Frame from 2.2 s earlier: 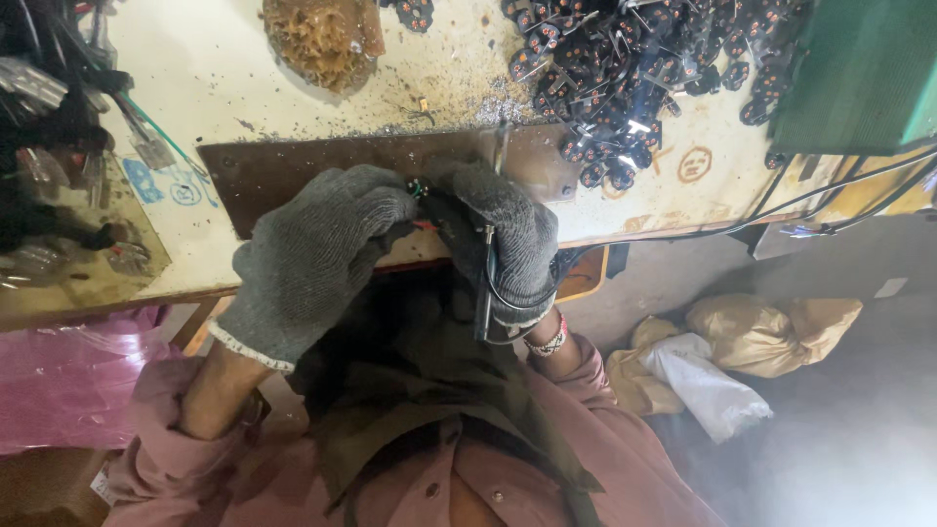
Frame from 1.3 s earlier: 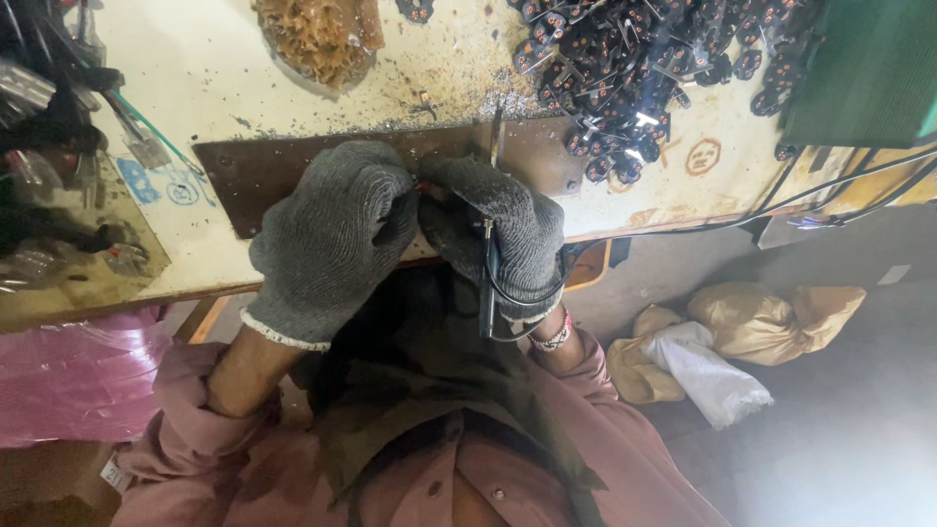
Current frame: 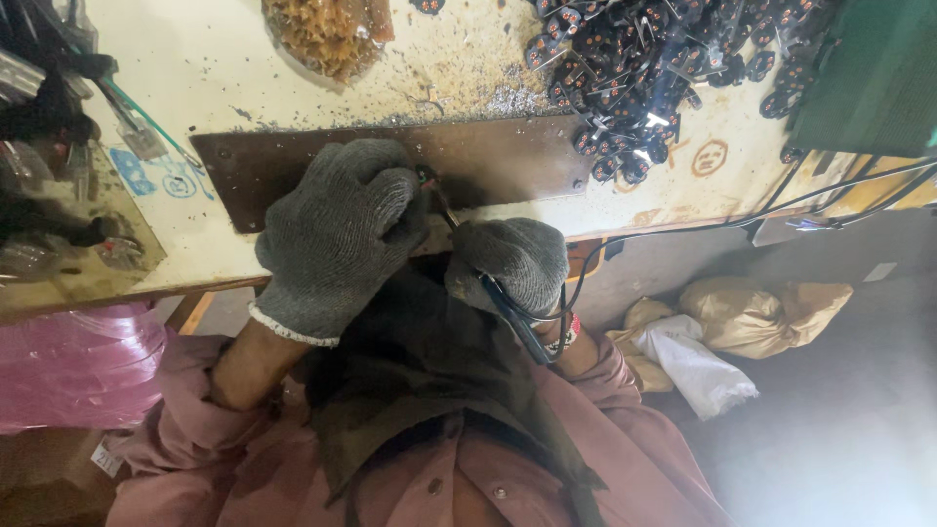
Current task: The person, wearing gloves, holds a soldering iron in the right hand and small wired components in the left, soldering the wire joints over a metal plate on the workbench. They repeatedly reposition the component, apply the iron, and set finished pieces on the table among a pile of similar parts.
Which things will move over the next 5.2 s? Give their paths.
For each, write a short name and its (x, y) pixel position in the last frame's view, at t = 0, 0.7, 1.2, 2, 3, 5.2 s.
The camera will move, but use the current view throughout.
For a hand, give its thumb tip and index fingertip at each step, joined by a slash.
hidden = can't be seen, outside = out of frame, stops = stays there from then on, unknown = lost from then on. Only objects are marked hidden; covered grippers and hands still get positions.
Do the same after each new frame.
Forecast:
soldering iron with blue handle: (490, 281) (501, 272) (500, 272) (541, 233) (498, 222) (554, 176)
black cable with plug insert attached: (423, 177) (426, 181) (426, 185) (423, 181) (381, 175) hidden
left hand: (415, 209)/(408, 190) (414, 208)/(407, 190) (414, 212)/(409, 192) (414, 208)/(407, 191) (371, 199)/(363, 190) unknown
right hand: (452, 280)/(459, 245) (462, 247)/(467, 230) (464, 253)/(469, 230) (518, 239)/(526, 232) (488, 195)/(473, 156) (497, 140)/(511, 113)

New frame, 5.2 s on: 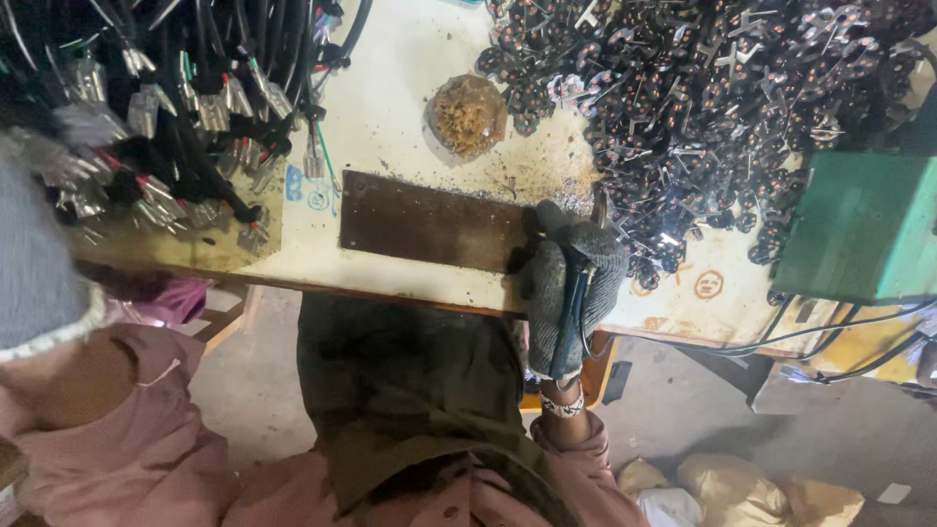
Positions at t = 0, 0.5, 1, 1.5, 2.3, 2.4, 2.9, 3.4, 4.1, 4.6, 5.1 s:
soldering iron with blue handle: (583, 278) (619, 341) (530, 332) (536, 325) (522, 343) (538, 327) (587, 304) (562, 302) (532, 336) stops
black cable with coloured wire ends: hidden (486, 312) (446, 277) (448, 279) (454, 295) (458, 300) (406, 209) (450, 251) (474, 249) stops
round black plug insert with metal pins: hidden (552, 227) (552, 227) (552, 227) (552, 227) (552, 227) (552, 227) (518, 243) (491, 231) stops
right hand: (544, 242)/(557, 226) (549, 288)/(551, 275) (519, 297)/(508, 296) (467, 311)/(480, 297) (464, 316)/(479, 292) (468, 318)/(480, 291) (535, 270)/(584, 267) (530, 265)/(544, 248) (511, 313)/(516, 307) (504, 318)/(514, 306) (503, 318)/(515, 302)

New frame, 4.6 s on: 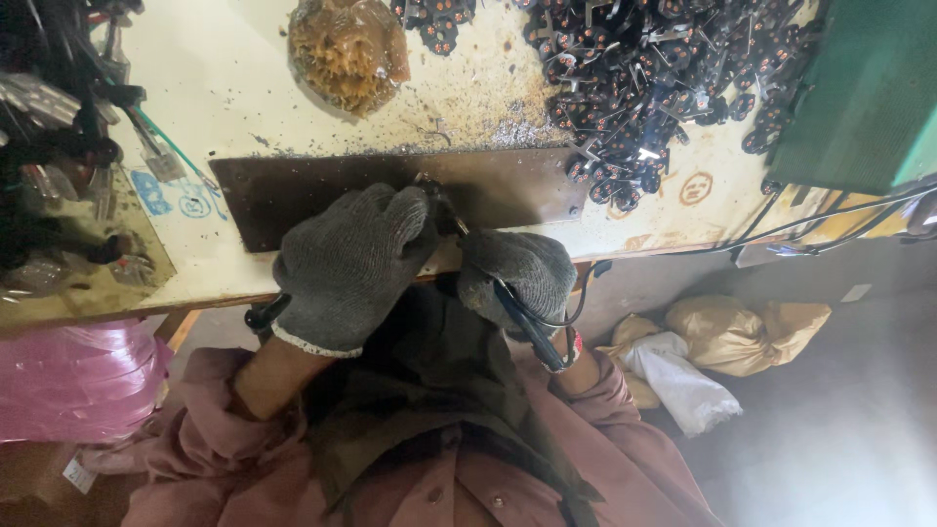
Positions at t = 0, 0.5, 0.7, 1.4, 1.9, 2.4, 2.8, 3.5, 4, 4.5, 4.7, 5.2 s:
soldering iron with blue handle: (498, 285) (501, 279) (497, 276) (502, 280) (552, 252) (492, 239) (460, 310) (524, 269) (509, 301) (528, 260) (532, 259) (574, 258)
black cable with coloured wire ends: (425, 205) (425, 203) (425, 204) (427, 204) (410, 218) (414, 212) (417, 208) (407, 236) (420, 242) (429, 249) (431, 242) (292, 160)
round black plug insert with metal pins: (427, 186) (427, 185) (425, 186) (428, 185) (416, 208) (419, 204) (422, 201) (383, 199) (416, 229) (408, 218) (402, 210) (261, 104)
left hand: (426, 220)/(414, 209) (428, 218)/(416, 202) (427, 217)/(416, 208) (424, 225)/(414, 212) (412, 225)/(404, 209) (425, 233)/(400, 220) (418, 218)/(397, 220) (409, 248)/(406, 232) (405, 267)/(411, 266) (418, 268)/(419, 247) (421, 264)/(421, 248) (337, 168)/(319, 166)
right hand: (470, 264)/(479, 250) (470, 263)/(479, 246) (466, 269)/(474, 252) (486, 274)/(488, 241) (569, 240)/(541, 219) (448, 212)/(465, 195) (425, 282)/(434, 258) (441, 242)/(449, 227) (450, 275)/(446, 247) (455, 253)/(485, 218) (463, 253)/(479, 225) (493, 214)/(530, 210)

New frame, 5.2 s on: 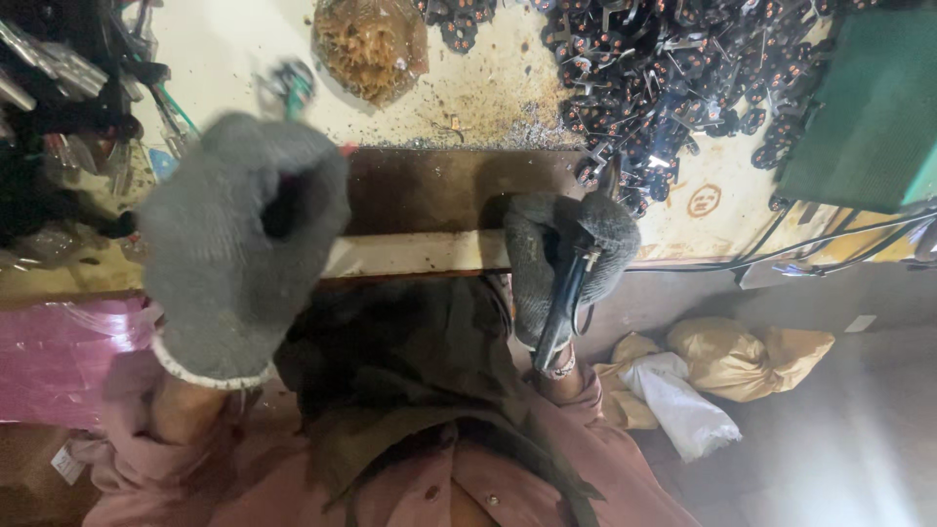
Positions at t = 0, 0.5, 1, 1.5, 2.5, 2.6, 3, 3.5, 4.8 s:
soldering iron with blue handle: (581, 263) (540, 266) (501, 260) (503, 250) (486, 305) (489, 303) (498, 293) (495, 296) (529, 280)
black cable with coloured wire ends: (310, 146) (355, 204) (437, 228) (438, 222) (439, 209) (439, 207) hidden hidden hidden
round black plug insert with metal pins: (287, 85) (335, 147) hidden hidden (443, 198) (443, 198) hidden hidden hidden
left hand: (353, 157)/(337, 154) (359, 210)/(352, 196) (423, 233)/(428, 213) (432, 215)/(428, 194) (429, 227)/(427, 205) stops
right hand: (503, 216)/(540, 213) (486, 217)/(497, 205) (455, 225)/(467, 205) (450, 226)/(464, 189) (456, 301)/(462, 271) (457, 296)/(462, 268) (471, 262)/(474, 255) (463, 274)/(472, 259) (498, 254)/(497, 243)

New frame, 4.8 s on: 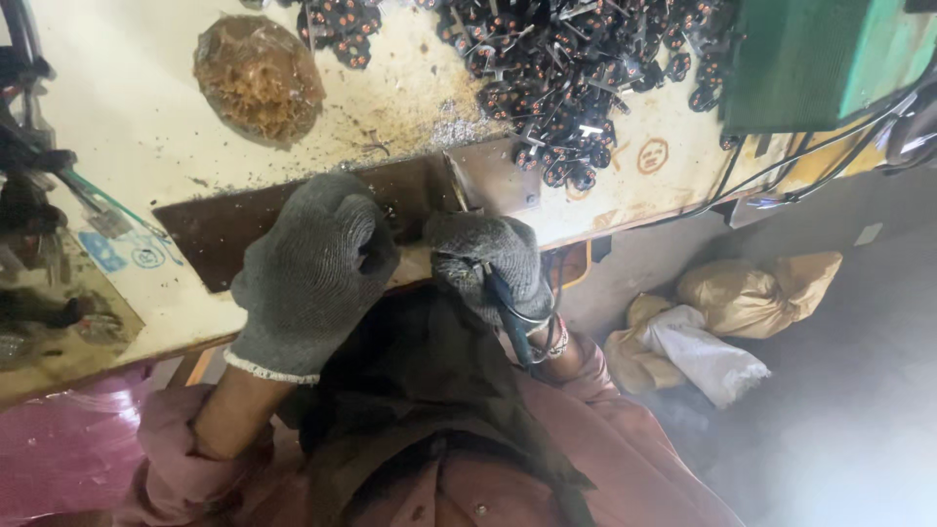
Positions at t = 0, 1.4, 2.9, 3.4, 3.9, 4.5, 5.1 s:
soldering iron with blue handle: (490, 271) (497, 253) (505, 226) (503, 271) (535, 269) (479, 267) (484, 264)
black cable with coloured wire ends: hidden hidden hidden (222, 341) (388, 263) (380, 268) (371, 250)
left hand: (383, 234)/(369, 220) (389, 256)/(377, 240) unknown
right hand: (455, 252)/(451, 241) (438, 230)/(437, 214) (445, 188)/(449, 197) (413, 249)/(438, 223) (451, 249)/(459, 236) (400, 274)/(397, 249) (401, 268)/(404, 246)

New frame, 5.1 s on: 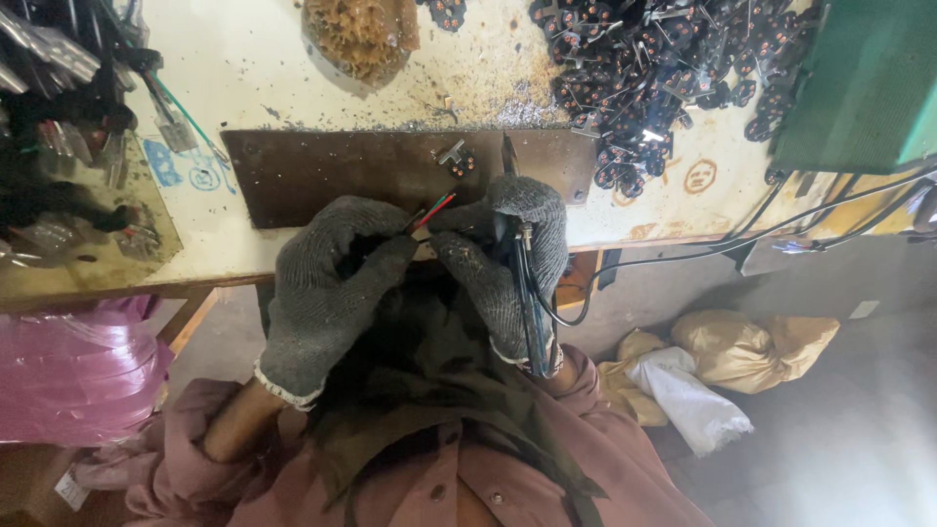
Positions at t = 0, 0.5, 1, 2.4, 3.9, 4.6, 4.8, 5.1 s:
soldering iron with blue handle: (524, 256) (525, 259) (527, 274) (525, 255) (499, 281) (486, 283) (490, 280) (499, 279)
black cable with coloured wire ends: (417, 222) (414, 227) (426, 246) (429, 232) (402, 196) (409, 194) stops
round black plug insert with metal pins: (455, 158) (455, 158) (455, 158) (455, 158) (412, 183) stops
left hand: (402, 242)/(398, 225) (394, 235)/(401, 230) (404, 255)/(406, 231) (422, 246)/(413, 228) (399, 216)/(391, 201) (409, 206)/(397, 195) stops
right hand: (441, 247)/(450, 225) (444, 245)/(445, 224) (439, 257)/(448, 242) (454, 235)/(473, 211) (456, 266)/(464, 247) (449, 276)/(464, 257) (450, 264)/(464, 243) (452, 264)/(467, 243)

